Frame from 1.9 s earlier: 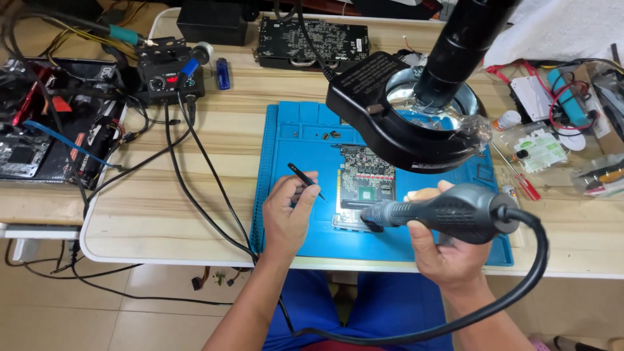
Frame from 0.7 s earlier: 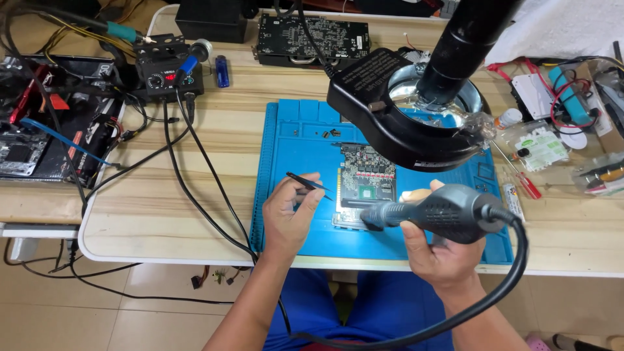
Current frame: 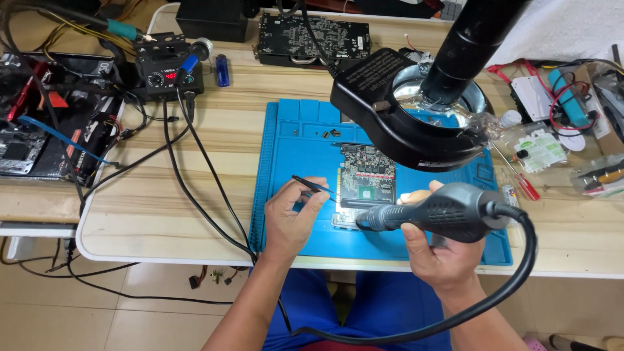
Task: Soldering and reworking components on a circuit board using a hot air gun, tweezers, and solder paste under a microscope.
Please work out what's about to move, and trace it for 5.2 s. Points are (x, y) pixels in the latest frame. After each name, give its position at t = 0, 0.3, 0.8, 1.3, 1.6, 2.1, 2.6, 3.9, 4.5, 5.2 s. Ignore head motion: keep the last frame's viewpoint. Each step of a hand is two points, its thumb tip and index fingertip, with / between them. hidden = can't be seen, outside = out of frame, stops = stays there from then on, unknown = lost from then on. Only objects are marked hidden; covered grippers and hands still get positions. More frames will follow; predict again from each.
gray hot air gun: (437, 213) (441, 213) (444, 215) (434, 215) (435, 218) (441, 217) (445, 215) (447, 217) (448, 213) (449, 212)
black tweezers: (314, 187) (316, 189) (334, 201) (312, 189) (313, 189) (316, 189) (327, 196) (337, 205) (326, 197) (318, 194)
left hand: (324, 193)/(325, 185) (327, 197)/(328, 188) (343, 209)/(342, 209) (320, 193)/(320, 184) (320, 193)/(321, 184) (323, 195)/(324, 185) (335, 202)/(337, 194) (347, 212)/(331, 221) (332, 202)/(335, 194) (327, 199)/(328, 190)
right hand: (407, 227)/(415, 203) (411, 226)/(421, 204) (413, 225)/(444, 186) (405, 229)/(421, 198) (405, 231)/(432, 193) (410, 230)/(442, 191) (414, 228)/(432, 197) (414, 229)/(424, 206) (416, 226)/(425, 205) (417, 224)/(445, 188)

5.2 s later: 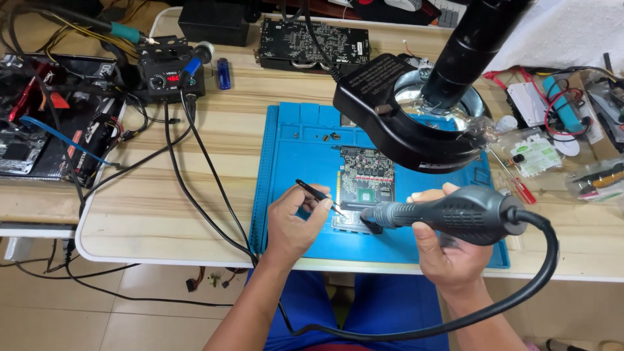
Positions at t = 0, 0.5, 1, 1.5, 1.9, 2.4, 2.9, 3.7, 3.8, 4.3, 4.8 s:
gray hot air gun: (449, 214) (435, 216) (433, 218) (432, 217) (441, 214) (438, 215) (437, 214) (437, 210) (437, 210) (442, 208) (426, 207)
black tweezers: (319, 196) (315, 193) (316, 195) (318, 197) (325, 199) (326, 200) (329, 201) (312, 191) (309, 190) (300, 183) (299, 187)
left hand: (327, 201)/(328, 192) (323, 198)/(324, 188) (323, 199)/(325, 191) (326, 201)/(328, 196) (331, 206)/(316, 220) (334, 206)/(336, 203) (336, 208)/(325, 217) (320, 195)/(321, 185) (317, 193)/(318, 185) (309, 186)/(308, 181) (306, 185)/(305, 180)
right hand: (416, 226)/(445, 190) (406, 230)/(433, 192) (405, 231)/(427, 198) (404, 232)/(431, 193) (411, 228)/(442, 190) (410, 228)/(438, 190) (411, 229)/(439, 189) (412, 224)/(416, 205) (413, 223)/(415, 205) (420, 218)/(435, 190) (405, 218)/(433, 180)

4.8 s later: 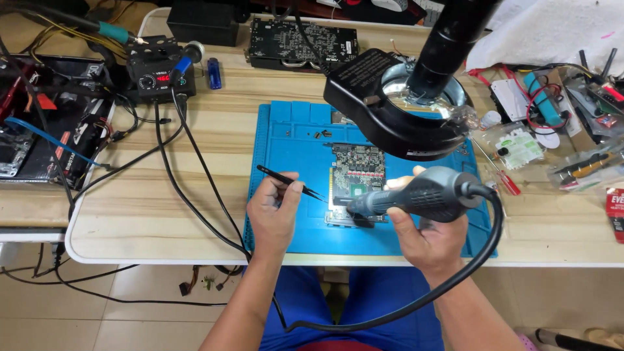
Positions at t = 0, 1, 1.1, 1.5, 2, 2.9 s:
gray hot air gun: (414, 198) (423, 203) (428, 204) (426, 205) (418, 209) (409, 213)
right hand: (394, 210)/(420, 172) (396, 216)/(424, 174) (399, 218)/(426, 176) (398, 218)/(425, 176) (392, 223)/(419, 179) (388, 228)/(408, 187)

